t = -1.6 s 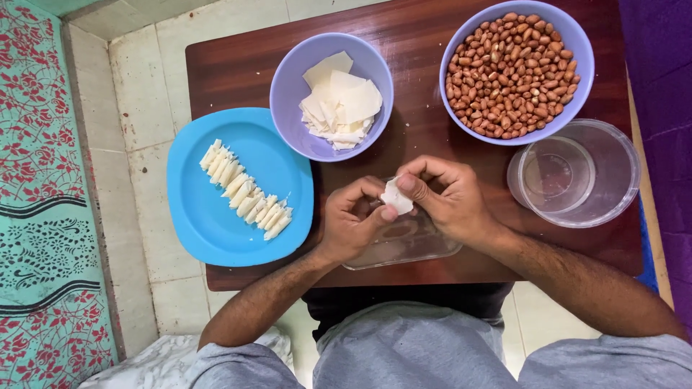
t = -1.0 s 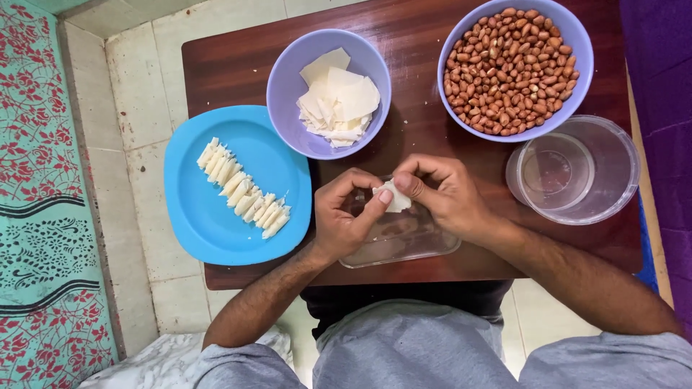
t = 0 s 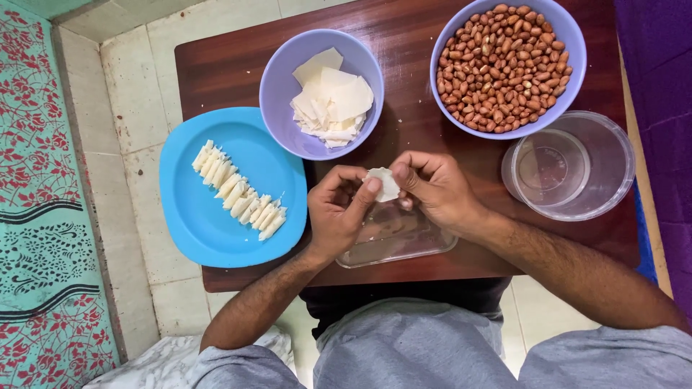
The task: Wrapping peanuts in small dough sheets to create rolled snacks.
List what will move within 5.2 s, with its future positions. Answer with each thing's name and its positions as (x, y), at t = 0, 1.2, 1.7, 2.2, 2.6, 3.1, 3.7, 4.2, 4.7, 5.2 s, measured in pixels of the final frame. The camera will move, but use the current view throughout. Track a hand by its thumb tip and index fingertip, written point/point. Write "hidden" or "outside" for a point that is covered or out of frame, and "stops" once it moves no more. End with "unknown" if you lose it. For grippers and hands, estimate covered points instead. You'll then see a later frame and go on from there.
small white dough sheet: (383, 185) (387, 209) (392, 213) (376, 177) (377, 184) (376, 183) (377, 173) (368, 179) (370, 170) (379, 182)
left hand: (377, 180)/(373, 180) (375, 198)/(379, 198) (377, 195)/(381, 197) (362, 175)/(363, 164) (371, 186)/(371, 177) (375, 188)/(368, 178) (376, 190)/(371, 172) (376, 188)/(368, 169) (372, 186)/(366, 161) (386, 202)/(364, 165)
right hand: (395, 162)/(395, 184) (375, 189)/(387, 199) (375, 194)/(384, 200) (385, 173)/(388, 156) (376, 184)/(373, 171) (378, 183)/(376, 172) (391, 164)/(390, 154) (380, 176)/(377, 169) (382, 180)/(380, 140) (391, 165)/(386, 143)

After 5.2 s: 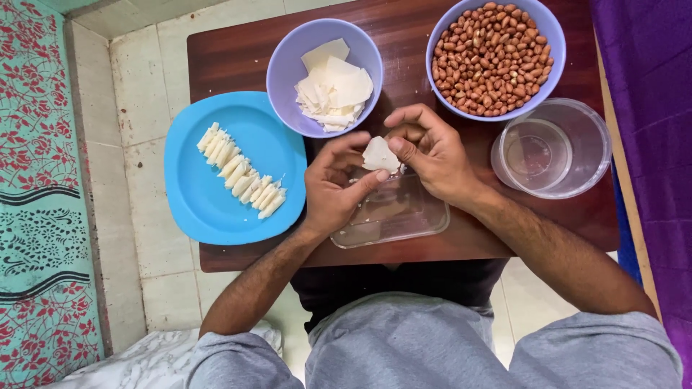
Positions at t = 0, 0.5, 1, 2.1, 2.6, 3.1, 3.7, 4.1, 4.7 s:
small white dough sheet: (379, 156) (381, 170) (377, 167) (385, 170) (382, 175) (381, 184) (394, 204) (393, 197) (394, 192)
left hand: (385, 174)/(366, 138) (381, 176)/(380, 177) (376, 184)/(373, 183) (362, 186)/(384, 203) (367, 181)/(378, 203) (369, 169)/(364, 174) (390, 197)/(387, 171) (405, 195)/(404, 176) (448, 68)/(456, 63)
right hand: (391, 140)/(387, 121) (386, 156)/(380, 134) (382, 152)/(389, 182) (387, 148)/(394, 184) (376, 160)/(383, 176) (382, 171)/(383, 177) (389, 174)/(391, 168) (446, 135)/(436, 123) (500, 88)/(491, 60)

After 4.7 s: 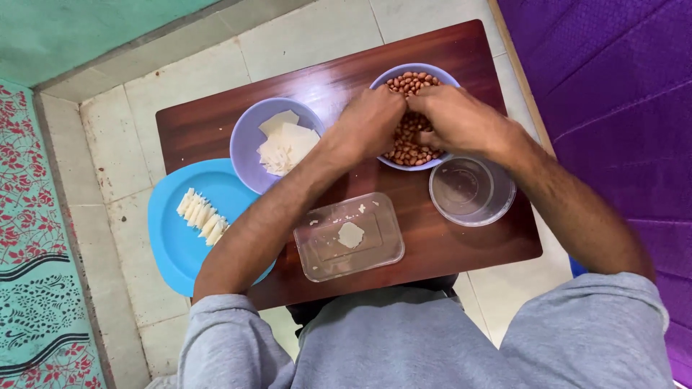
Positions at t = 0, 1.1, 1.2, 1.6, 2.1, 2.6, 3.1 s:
left hand: (381, 124)/(388, 119) (390, 126)/(395, 118) (389, 126)/(394, 117) (386, 125)/(396, 109) (395, 138)/(403, 131) (401, 121)/(395, 111) (405, 162)/(407, 145)
right hand: (423, 140)/(412, 119) (433, 101)/(406, 90) (438, 101)/(405, 89) (425, 103)/(404, 89) (428, 113)/(414, 103) (413, 153)/(409, 153) (415, 112)/(421, 103)

